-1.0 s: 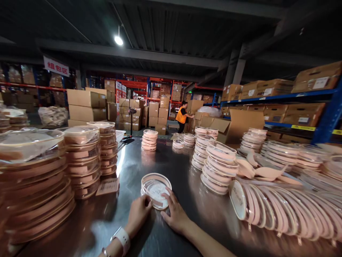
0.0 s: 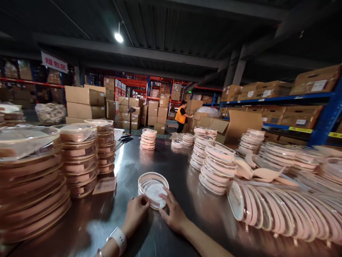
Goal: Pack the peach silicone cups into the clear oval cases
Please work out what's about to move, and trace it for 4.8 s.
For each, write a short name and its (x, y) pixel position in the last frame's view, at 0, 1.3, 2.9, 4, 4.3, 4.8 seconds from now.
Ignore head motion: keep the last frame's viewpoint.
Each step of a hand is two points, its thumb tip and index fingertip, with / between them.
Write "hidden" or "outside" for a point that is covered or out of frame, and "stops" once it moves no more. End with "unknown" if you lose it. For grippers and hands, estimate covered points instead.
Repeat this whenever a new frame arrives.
clear oval case with peach cups: (153, 189) (154, 190) (159, 197) (158, 194) (167, 190) (218, 139)
right hand: (162, 212)/(157, 196) (163, 211)/(157, 196) (169, 192)/(168, 190) (160, 210)/(162, 195) (166, 204)/(167, 186) (225, 144)/(223, 139)

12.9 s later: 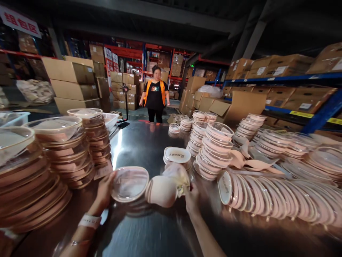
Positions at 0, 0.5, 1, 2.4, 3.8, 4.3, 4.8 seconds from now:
clear oval zip case: (129, 183) (123, 176) (123, 176) (123, 176) (121, 177) (138, 187) (153, 197)
peach silicone cups with tags: (168, 187) (177, 219) (163, 230) (153, 219) (161, 201) (158, 197) (157, 193)
left hand: (117, 171)/(120, 173) (155, 208)/(159, 198) (156, 205)/(158, 203) (151, 200)/(154, 197) (126, 184)/(132, 180) (139, 190)/(143, 184) (147, 203)/(150, 188)
right hand: (181, 183)/(183, 186) (165, 193)/(168, 186) (168, 192)/(170, 193) (166, 203)/(155, 198) (172, 204)/(159, 194) (162, 201)/(155, 198) (173, 195)/(172, 183)

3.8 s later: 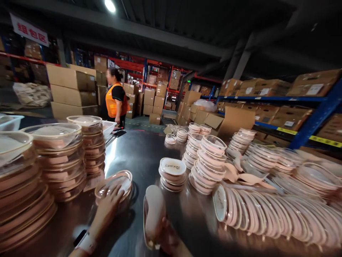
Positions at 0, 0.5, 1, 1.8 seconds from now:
clear oval zip case: (114, 188) (132, 199) (147, 209) (146, 214)
peach silicone cups with tags: (154, 216) (152, 210) (151, 206) (146, 216)
left hand: (119, 196)/(125, 192) (132, 203)/(136, 196) (140, 217)/(144, 201) (136, 222)/(145, 204)
right hand: (166, 218)/(152, 208) (155, 215)/(149, 211) (167, 208)/(167, 195) (167, 203)/(162, 206)

